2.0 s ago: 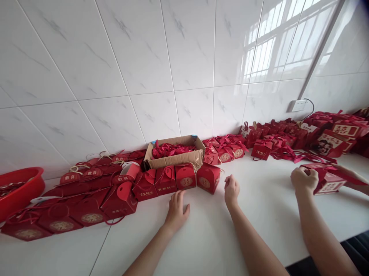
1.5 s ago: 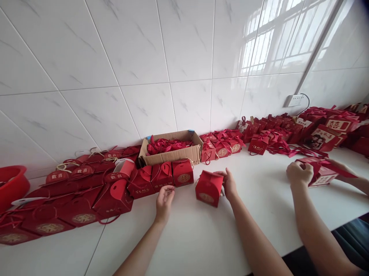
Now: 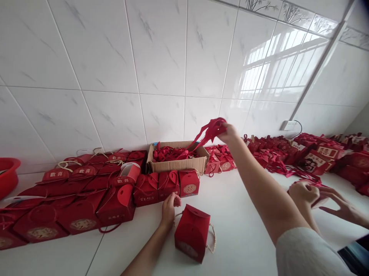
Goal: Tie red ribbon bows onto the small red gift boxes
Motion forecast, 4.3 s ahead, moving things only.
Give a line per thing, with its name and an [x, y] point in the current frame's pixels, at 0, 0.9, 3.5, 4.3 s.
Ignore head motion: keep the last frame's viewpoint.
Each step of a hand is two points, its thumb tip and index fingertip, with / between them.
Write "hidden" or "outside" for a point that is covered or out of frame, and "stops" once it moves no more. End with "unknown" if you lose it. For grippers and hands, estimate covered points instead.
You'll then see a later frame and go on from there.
bunch of red ribbons: [210, 132] [171, 151] [140, 233] [140, 233]
smaller bunch of red ribbons: hidden hidden [176, 157] [181, 135]
right hand: [220, 121]/[217, 120] [175, 138]/[176, 143] [170, 158]/[170, 158] [181, 126]/[179, 128]

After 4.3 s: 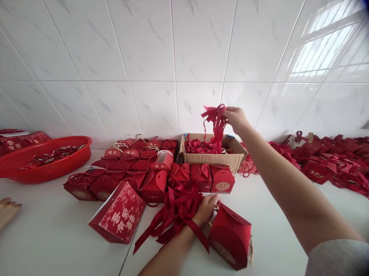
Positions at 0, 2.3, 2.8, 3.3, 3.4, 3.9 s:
smaller bunch of red ribbons: [216, 124] [193, 134] [185, 186] stops
single red ribbon: hidden hidden hidden [189, 254] [189, 254] [160, 231]
right hand: [219, 114]/[216, 116] [211, 97]/[198, 94] [218, 192]/[206, 182] [280, 255]/[271, 246] [282, 254]/[272, 246] [281, 260]/[270, 251]

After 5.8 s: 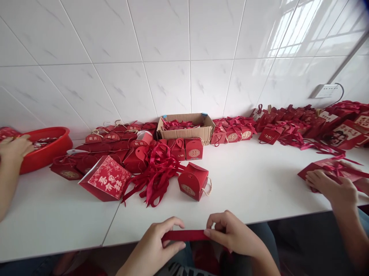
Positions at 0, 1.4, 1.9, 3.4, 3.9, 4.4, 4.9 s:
small red gift box with rope handle: [193, 181] [193, 181] [194, 181] [206, 191] [206, 191] [204, 188] [199, 190]
single red ribbon: [186, 235] [246, 227] [263, 241] [218, 208] [217, 210] [202, 203] [202, 190]
left hand: [183, 242]/[184, 234] [160, 205]/[148, 215] [189, 178]/[189, 163] [197, 186]/[209, 182] [199, 184]/[205, 187] [195, 175]/[201, 175] [190, 161]/[191, 161]

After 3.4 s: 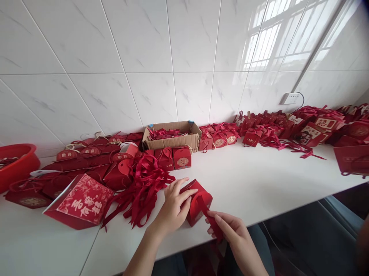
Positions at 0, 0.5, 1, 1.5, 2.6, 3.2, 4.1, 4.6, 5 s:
small red gift box with rope handle: [196, 202] [197, 202] [193, 200] [189, 203] [192, 214] [190, 215] [188, 219] [189, 221] [192, 216]
single red ribbon: [210, 219] [209, 221] [193, 216] [192, 203] [182, 193] [184, 199] [183, 202] [179, 203] [171, 205]
left hand: [187, 198]/[198, 192] [188, 196]/[195, 198] [184, 186]/[190, 186] [176, 174]/[177, 174] [173, 187]/[178, 188] [176, 198]/[183, 194] [173, 203]/[175, 196] [177, 197]/[176, 203] [142, 201]/[141, 202]
right hand: [215, 215]/[206, 214] [216, 218]/[205, 215] [221, 204]/[217, 206] [195, 194]/[190, 187] [199, 225]/[197, 174] [183, 208]/[183, 211] [185, 198]/[192, 209] [184, 200]/[185, 210] [224, 218]/[225, 229]

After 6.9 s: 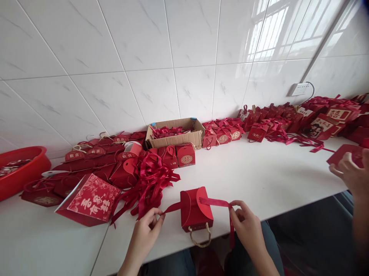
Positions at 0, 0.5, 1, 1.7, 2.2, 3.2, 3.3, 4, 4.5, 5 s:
single red ribbon: [203, 202] [206, 200] [207, 198] [211, 198] [208, 195] [211, 193] [212, 194] [195, 180] [199, 180] [202, 202]
left hand: [165, 215]/[163, 217] [165, 215]/[164, 222] [164, 204]/[164, 197] [148, 175]/[154, 165] [170, 160]/[182, 161] [178, 163]/[190, 166] [184, 165]/[194, 175] [192, 169]/[193, 183] [170, 193]/[174, 180] [161, 210]/[159, 213]
right hand: [228, 208]/[229, 210] [233, 203]/[236, 203] [236, 201]/[236, 198] [243, 174]/[244, 171] [218, 166]/[216, 168] [222, 157]/[220, 159] [219, 157]/[216, 158] [209, 181]/[197, 185] [236, 177]/[227, 171] [236, 193]/[233, 184]

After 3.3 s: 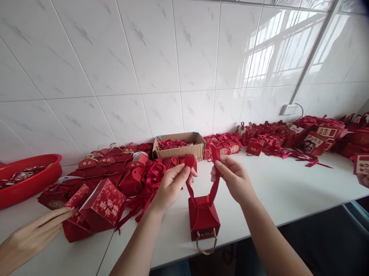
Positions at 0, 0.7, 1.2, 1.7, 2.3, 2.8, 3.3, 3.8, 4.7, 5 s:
single red ribbon: [212, 192] [199, 182] [202, 184] [204, 209] [205, 207] [204, 208] [203, 203] [205, 202] stops
left hand: [191, 167]/[198, 177] [196, 173]/[197, 184] [177, 194]/[181, 184] [167, 213]/[164, 218] [198, 206]/[193, 214] [195, 208]/[185, 214] [197, 208]/[191, 213] [197, 210]/[192, 210] [199, 203]/[195, 191] [204, 194]/[204, 196]
right hand: [217, 162]/[215, 164] [210, 182]/[200, 186] [233, 182]/[225, 177] [235, 199]/[232, 192] [211, 203]/[223, 214] [219, 206]/[226, 216] [207, 201]/[205, 206] [215, 197]/[213, 204] [206, 203]/[211, 197] [205, 201]/[205, 202]

